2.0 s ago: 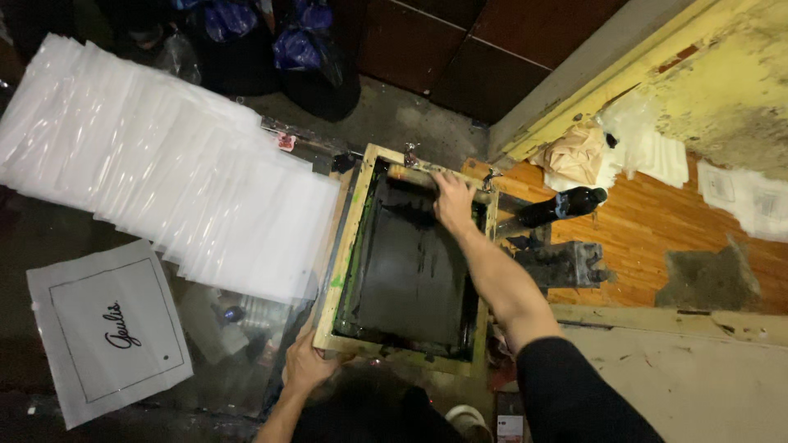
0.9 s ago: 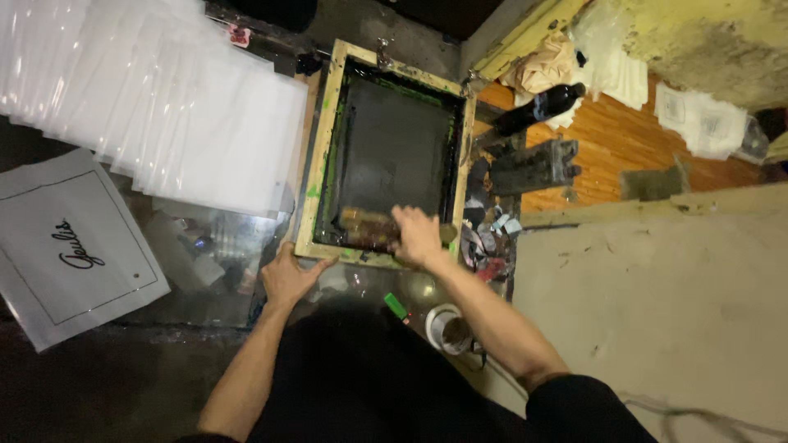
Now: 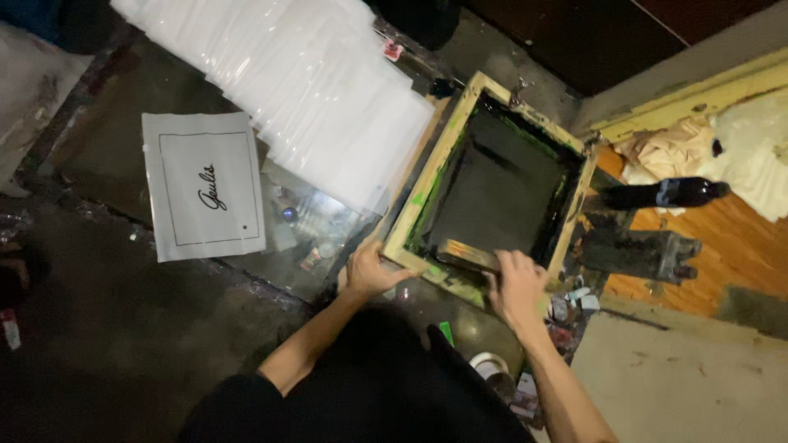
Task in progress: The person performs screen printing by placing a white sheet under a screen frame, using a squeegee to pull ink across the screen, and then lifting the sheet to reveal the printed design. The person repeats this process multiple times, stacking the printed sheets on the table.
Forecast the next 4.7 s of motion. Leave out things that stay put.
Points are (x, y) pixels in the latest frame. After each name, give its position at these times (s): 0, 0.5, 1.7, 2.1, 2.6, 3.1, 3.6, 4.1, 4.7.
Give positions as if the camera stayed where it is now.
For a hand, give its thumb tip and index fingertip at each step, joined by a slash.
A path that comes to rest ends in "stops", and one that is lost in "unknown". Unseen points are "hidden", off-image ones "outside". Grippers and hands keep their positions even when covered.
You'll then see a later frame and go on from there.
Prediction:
wooden screen printing frame: (495, 194) (605, 147) (660, 129) (654, 119) (651, 123) (536, 196) (482, 207) (490, 196) (485, 201)
wooden squeegee: (486, 262) (766, 132) outside outside (770, 109) (567, 260) (516, 150) (474, 245) (507, 169)
translucent white plastic sheet: hidden hidden (405, 154) (495, 215) (495, 216) hidden hidden hidden hidden
left hand: (416, 274)/(381, 260) (430, 212)/(415, 219) (388, 191)/(395, 173) (476, 265)/(480, 232) (479, 267)/(481, 232) (438, 274)/(426, 231) (403, 273)/(385, 254) (404, 268)/(375, 252) (394, 271)/(366, 265)
right hand: (491, 281)/(496, 260) (764, 167)/outside (780, 127)/outside (762, 125)/outside (758, 119)/outside (592, 276)/(595, 257) (510, 168)/(527, 147) (475, 262)/(487, 238) (505, 186)/(514, 158)

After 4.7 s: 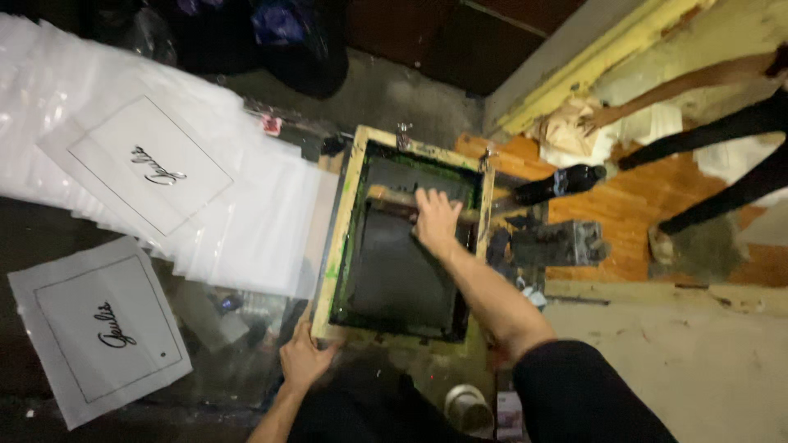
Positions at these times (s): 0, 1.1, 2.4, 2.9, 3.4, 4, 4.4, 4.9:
wooden screen printing frame: (409, 240) (488, 207) hidden hidden (489, 150) (487, 147) (490, 144) (490, 157)
wooden squeegee: (419, 206) (557, 175) hidden hidden (575, 92) (586, 100) (592, 94) (578, 99)
translucent white plastic sheet: (102, 329) (102, 329) (102, 329) (63, 347) outside stops
translucent white plastic sheet: (148, 165) (148, 165) (148, 165) (148, 165) (148, 165) (121, 187) (27, 244) (30, 240)
translucent white plastic sheet: hidden (410, 271) (372, 319) (372, 319) (372, 319) (372, 319) (372, 319) (377, 308)
left hand: (342, 338)/(312, 341) (356, 292)/(351, 297) (135, 400)/(125, 411) (79, 423)/(93, 426) (58, 412)/(58, 426) (117, 251)/(135, 257) (70, 286)/(93, 300) (337, 316)/(325, 316)
right hand: (422, 221)/(420, 194) (559, 219)/(581, 172) unknown

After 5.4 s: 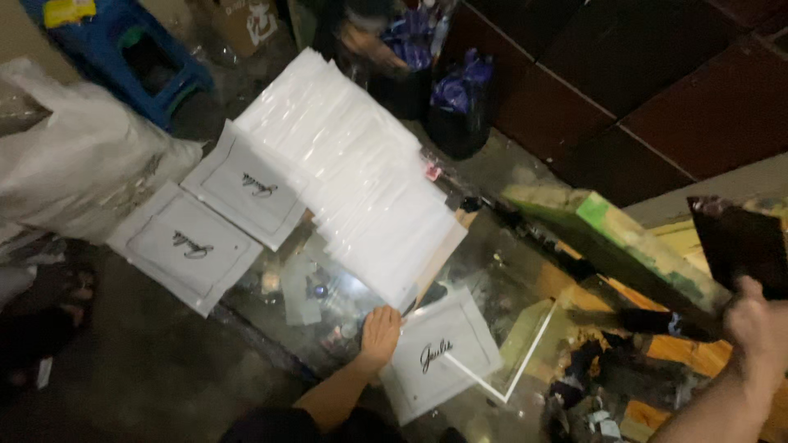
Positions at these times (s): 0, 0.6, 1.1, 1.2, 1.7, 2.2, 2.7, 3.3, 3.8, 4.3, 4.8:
wooden screen printing frame: (622, 256) (629, 269) (608, 262) (605, 260) (639, 269) (652, 281) (643, 288) (645, 285) (653, 259) (640, 273) (638, 266)
wooden squeegee: (741, 246) (750, 279) (734, 269) (725, 270) (726, 249) (733, 253) (726, 266) (724, 259) (747, 262) (745, 270) (742, 280)
translucent white plastic sheet: (437, 352) (349, 119) (300, 98) stops
translucent white plastic sheet: hidden hidden hidden hidden (441, 283) (496, 317) (507, 314) (520, 326) (533, 340) (522, 325) (515, 315)
left hand: (402, 317)/(396, 318) (329, 156)/(326, 160) (389, 209)/(374, 178) (404, 228)/(389, 193) (437, 314)/(443, 282) (482, 338)/(489, 314) (501, 345)/(505, 313) (521, 356)/(521, 322) outside (470, 348)/(471, 324) (470, 352)/(472, 325)
right hand: (740, 297)/(738, 274) (750, 295)/(761, 308) (732, 300)/(775, 281) (726, 298)/(767, 277) (712, 285)/(757, 269) (720, 291)/(765, 271) (709, 303)/(751, 280) (711, 299)/(752, 278) (738, 256)/(777, 269) (718, 283)/(757, 300) (717, 289)/(760, 283)

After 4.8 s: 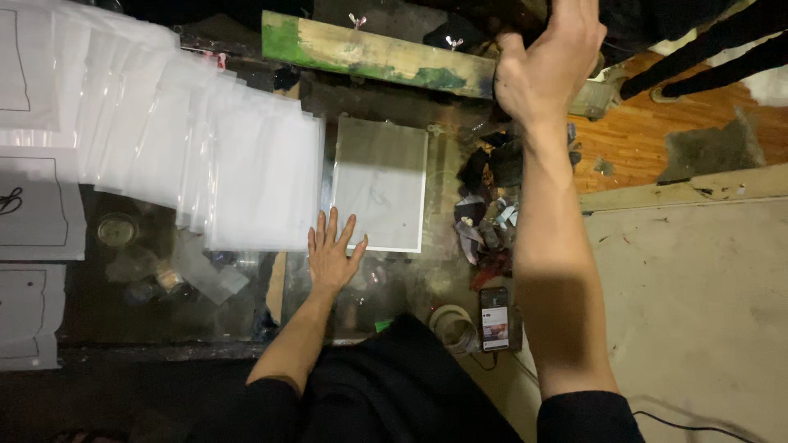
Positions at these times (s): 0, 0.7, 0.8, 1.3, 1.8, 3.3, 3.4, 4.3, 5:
wooden screen printing frame: (425, 62) (392, 171) (382, 171) (379, 172) (378, 179) hidden hidden (437, 35) (429, 34)
wooden squeegee: (523, 12) (414, 206) (395, 198) (383, 226) (382, 138) hidden hidden outside outside
translucent white plastic sheet: (379, 185) hidden hidden hidden hidden (144, 324) (138, 320) hidden hidden
translucent white plastic sheet: hidden hidden hidden hidden hidden hidden hidden (357, 191) (376, 186)
left hand: (364, 244)/(354, 218) (335, 255)/(311, 234) (331, 269)/(304, 258) (322, 278)/(294, 274) (325, 275)/(301, 273) (196, 350)/(200, 356) (194, 350)/(204, 359) (367, 222)/(368, 201) (399, 225)/(392, 192)
right hand: (507, 40)/(538, 4) (435, 218)/(433, 189) (404, 224)/(407, 191) (380, 235)/(384, 216) (383, 156)/(386, 135) unknown

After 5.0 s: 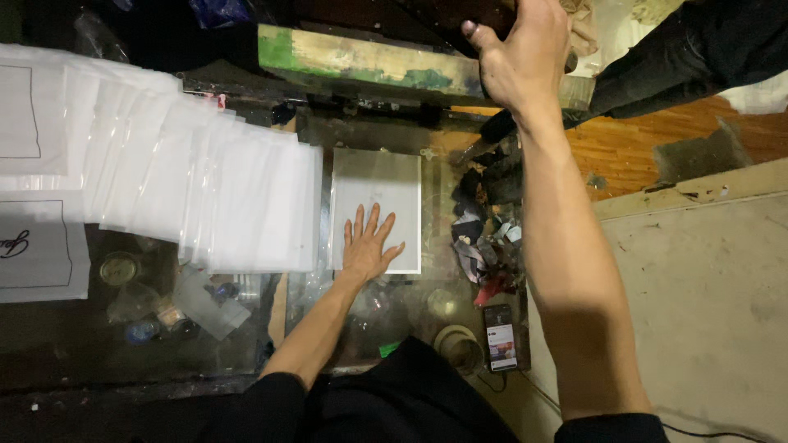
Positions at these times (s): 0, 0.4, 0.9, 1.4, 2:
wooden screen printing frame: (419, 68) (384, 189) (380, 204) (374, 195) (378, 195)
wooden squeegee: (468, 22) (403, 251) (384, 121) (382, 252) (380, 219)
left hand: (401, 247)/(392, 216) (333, 286)/(311, 261) (334, 304)/(301, 285) (329, 297)/(300, 297) (326, 303)/(289, 279)
right hand: (466, 26)/outside (430, 243)/(420, 227) (396, 130)/(379, 111) (390, 271)/(381, 242) (388, 234)/(383, 212)

